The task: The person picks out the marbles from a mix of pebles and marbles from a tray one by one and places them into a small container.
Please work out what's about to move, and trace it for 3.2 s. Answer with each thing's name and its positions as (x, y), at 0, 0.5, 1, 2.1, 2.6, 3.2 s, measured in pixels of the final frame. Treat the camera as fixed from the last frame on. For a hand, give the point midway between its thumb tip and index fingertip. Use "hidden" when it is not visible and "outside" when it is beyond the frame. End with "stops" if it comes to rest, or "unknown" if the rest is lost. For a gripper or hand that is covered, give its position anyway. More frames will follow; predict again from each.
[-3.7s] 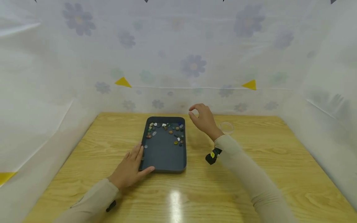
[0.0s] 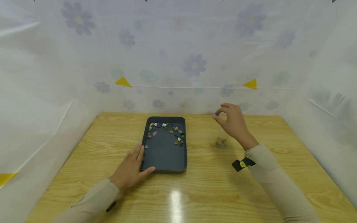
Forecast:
blue marble: (217, 115) (234, 124) (228, 125) hidden hidden hidden
right hand: (217, 116) (233, 125) (228, 126) (228, 126) (227, 121) (200, 108)

